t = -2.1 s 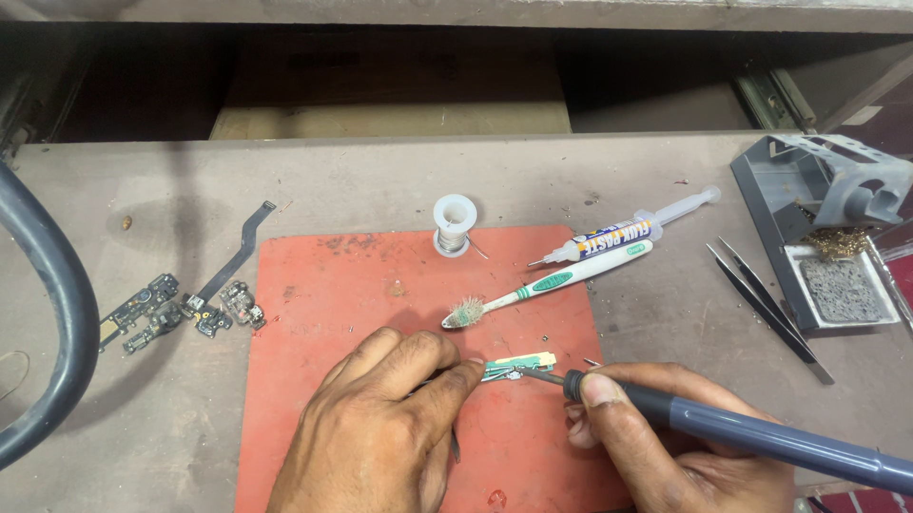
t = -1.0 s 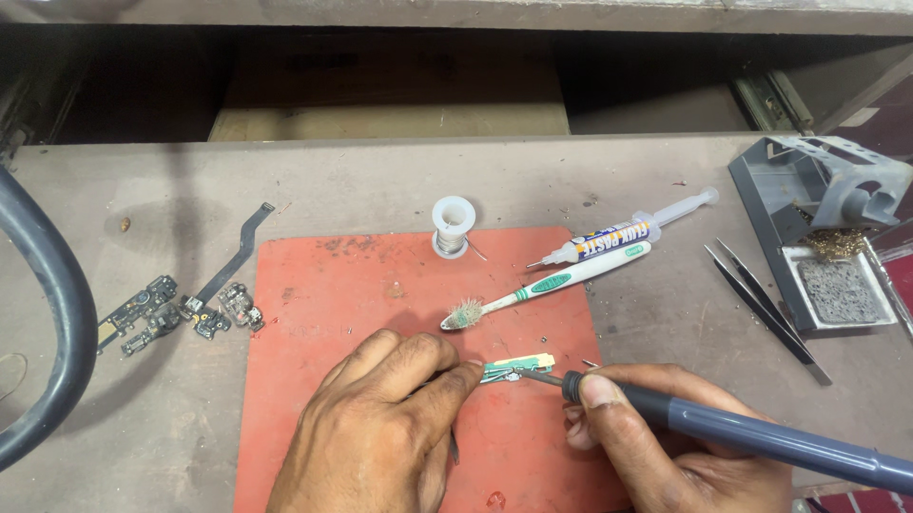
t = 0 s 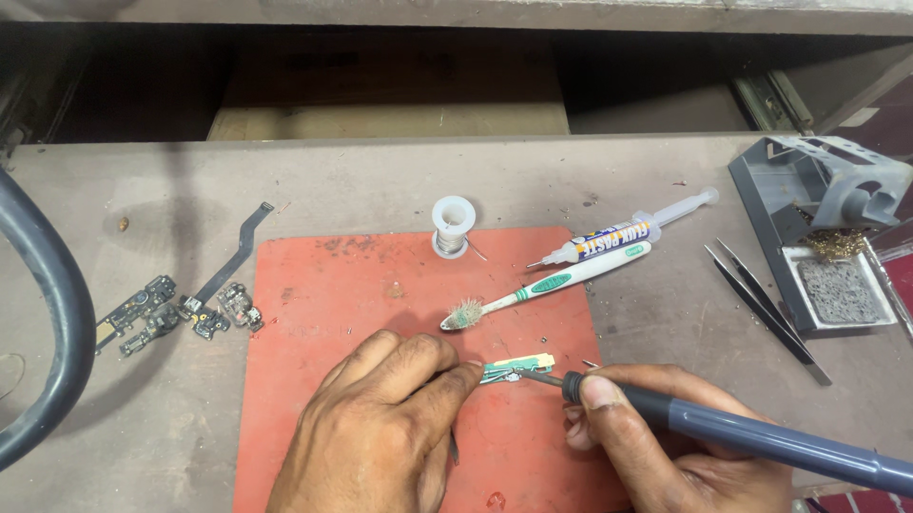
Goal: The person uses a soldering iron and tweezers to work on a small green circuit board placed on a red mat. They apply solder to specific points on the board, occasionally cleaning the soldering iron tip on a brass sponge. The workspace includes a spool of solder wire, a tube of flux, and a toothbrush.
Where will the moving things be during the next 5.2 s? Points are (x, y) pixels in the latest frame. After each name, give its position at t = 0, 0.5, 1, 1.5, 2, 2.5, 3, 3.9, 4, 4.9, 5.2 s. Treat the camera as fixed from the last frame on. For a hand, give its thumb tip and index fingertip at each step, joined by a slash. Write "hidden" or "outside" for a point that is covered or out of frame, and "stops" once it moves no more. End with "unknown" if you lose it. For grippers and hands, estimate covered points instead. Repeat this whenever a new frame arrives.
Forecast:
fine tweezers with silver tips: (484, 376) (482, 376) (483, 376) (482, 376) (482, 376) (481, 376) (479, 379) (461, 405) stops
left hand: (434, 420)/(469, 362) (433, 422)/(467, 361) (434, 420)/(469, 359) (433, 422)/(468, 360) (434, 420)/(469, 359) (436, 420)/(468, 359) (433, 422)/(468, 361) (458, 408)/(465, 364) (455, 409)/(466, 365) (445, 409)/(466, 371) (448, 406)/(469, 372)

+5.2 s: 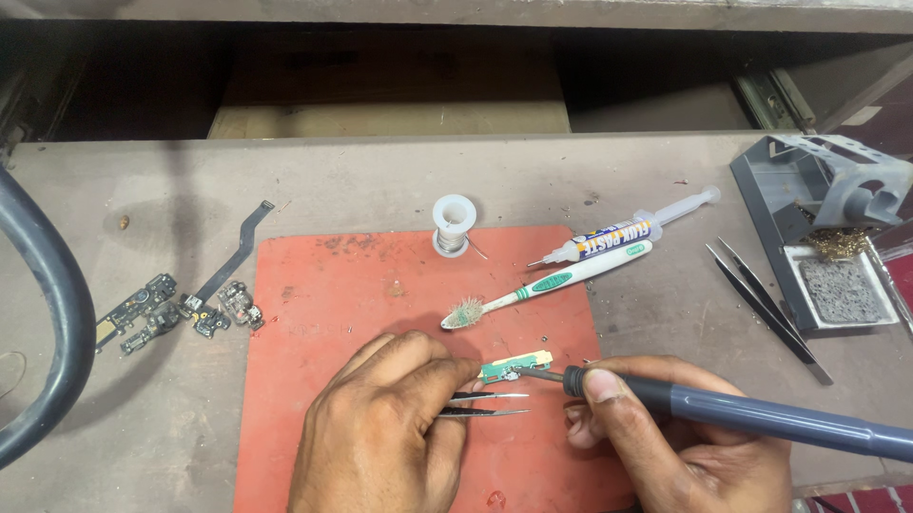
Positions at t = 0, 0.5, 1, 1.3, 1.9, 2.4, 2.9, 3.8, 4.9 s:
fine tweezers with silver tips: (455, 405) (454, 406) (452, 412) stops

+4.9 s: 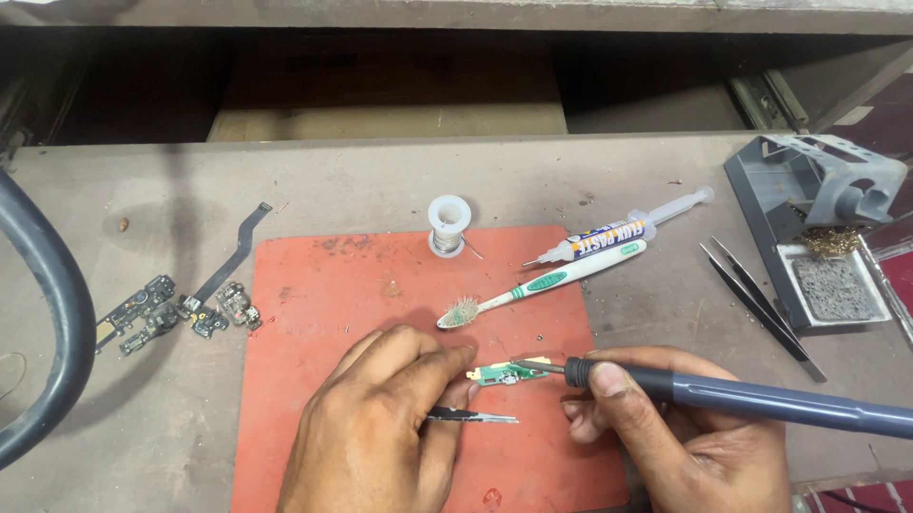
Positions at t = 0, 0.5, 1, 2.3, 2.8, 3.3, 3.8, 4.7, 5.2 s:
fine tweezers with silver tips: (442, 413) (442, 419) (468, 407) (414, 373) (423, 372) (480, 370) stops
left hand: (460, 395)/(466, 355) (456, 401)/(472, 362) (481, 386)/(478, 351) (446, 392)/(465, 349) stops

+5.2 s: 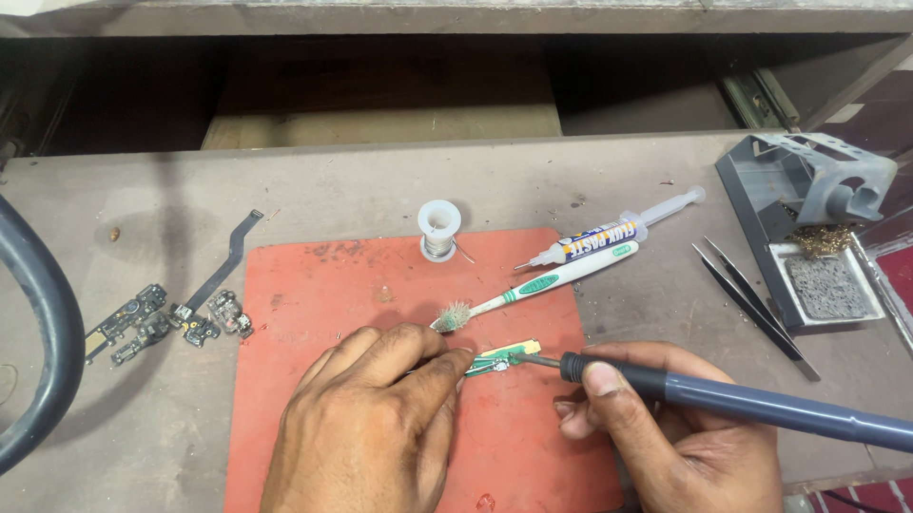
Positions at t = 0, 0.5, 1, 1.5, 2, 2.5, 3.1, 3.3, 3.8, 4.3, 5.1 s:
fine tweezers with silver tips: (471, 368) (472, 369) (474, 369) (473, 367) (411, 365) (414, 368) (409, 369) (401, 371) (394, 372) (390, 380) (421, 354)
left hand: (449, 390)/(464, 351) (452, 388)/(464, 350) (455, 383)/(467, 345) (453, 393)/(464, 356) (445, 382)/(460, 346) (450, 384)/(462, 346) (447, 378)/(463, 339) (433, 388)/(456, 341) (418, 398)/(436, 346) (398, 407)/(429, 342) (418, 383)/(452, 321)

